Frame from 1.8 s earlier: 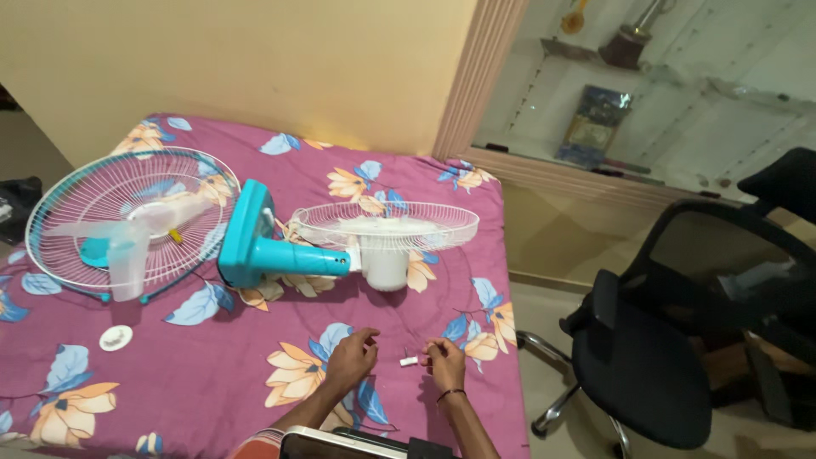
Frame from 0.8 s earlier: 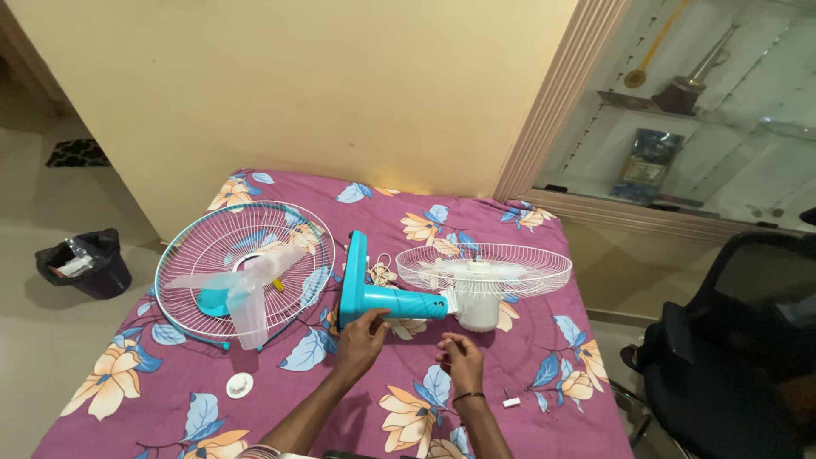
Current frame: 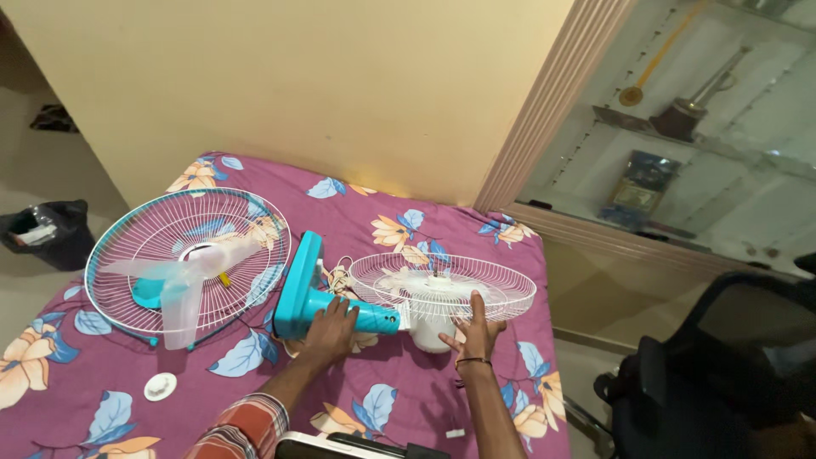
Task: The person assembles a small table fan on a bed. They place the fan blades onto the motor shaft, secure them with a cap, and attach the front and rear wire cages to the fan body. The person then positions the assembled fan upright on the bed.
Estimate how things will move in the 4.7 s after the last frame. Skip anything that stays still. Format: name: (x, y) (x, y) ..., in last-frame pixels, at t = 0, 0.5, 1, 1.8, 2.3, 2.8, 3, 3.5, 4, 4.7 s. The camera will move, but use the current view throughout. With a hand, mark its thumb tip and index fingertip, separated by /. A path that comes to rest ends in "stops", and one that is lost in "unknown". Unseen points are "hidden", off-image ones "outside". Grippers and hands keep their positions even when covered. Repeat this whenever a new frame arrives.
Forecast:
teal table fan body with white rear cage: (398, 310) (400, 311) (399, 311) (405, 309) (410, 301) (416, 280) (417, 279) (417, 278) (409, 267) (405, 266)
left hand: (352, 336)/(355, 307) (342, 326)/(350, 294) (346, 329)/(351, 301) (353, 343)/(350, 311) (371, 340)/(356, 308) (399, 317)/(376, 293) (398, 315)/(379, 291) (395, 309)/(383, 293) (353, 281)/(352, 269) (300, 229)/(303, 222)
right hand: (475, 295)/(500, 314) (485, 297)/(497, 309) (476, 300)/(490, 318) (465, 287)/(494, 298) (473, 281)/(496, 281) (484, 253)/(500, 243) (483, 247)/(496, 239) (490, 234)/(499, 241) (449, 269)/(456, 272) (339, 237)/(337, 239)

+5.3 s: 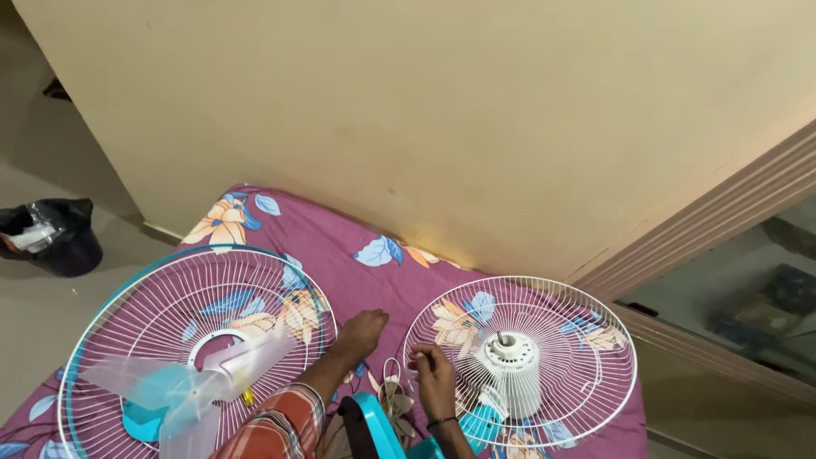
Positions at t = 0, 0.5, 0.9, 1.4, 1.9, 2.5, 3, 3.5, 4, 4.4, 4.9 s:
left hand: (372, 332)/(381, 325) (359, 349)/(362, 348) (390, 340)/(389, 324) (492, 427)/(481, 407) outside outside outside outside outside/(270, 437) outside/(281, 436) (311, 452)/(307, 423)
right hand: (418, 355)/(412, 349) (414, 356)/(409, 351) (424, 356)/(423, 350) (495, 435)/(497, 424) outside outside outside outside outside/(415, 457) outside/(406, 450) outside

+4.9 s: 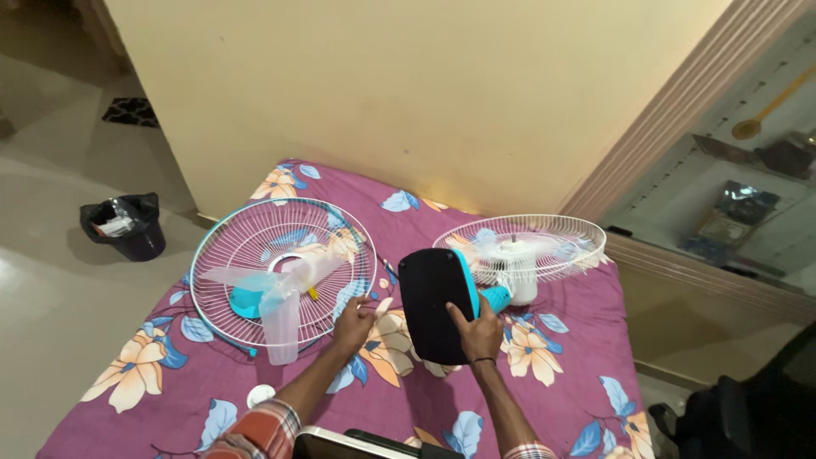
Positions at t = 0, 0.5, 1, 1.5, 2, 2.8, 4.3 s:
teal table fan body with white rear cage: (491, 286) (497, 292) (500, 303) (506, 298) (480, 296) (497, 329) (503, 329)
left hand: (372, 316)/(366, 302) (417, 317)/(421, 319) (439, 339)/(432, 341) (439, 321)/(432, 315) (413, 335)/(406, 326) (456, 415)/(450, 396) (417, 429)/(418, 410)
right hand: (447, 304)/(474, 292) (473, 328)/(488, 319) (487, 362)/(501, 348) (494, 356)/(511, 336) (467, 368)/(488, 345) (517, 435)/(527, 414) (515, 449)/(533, 419)

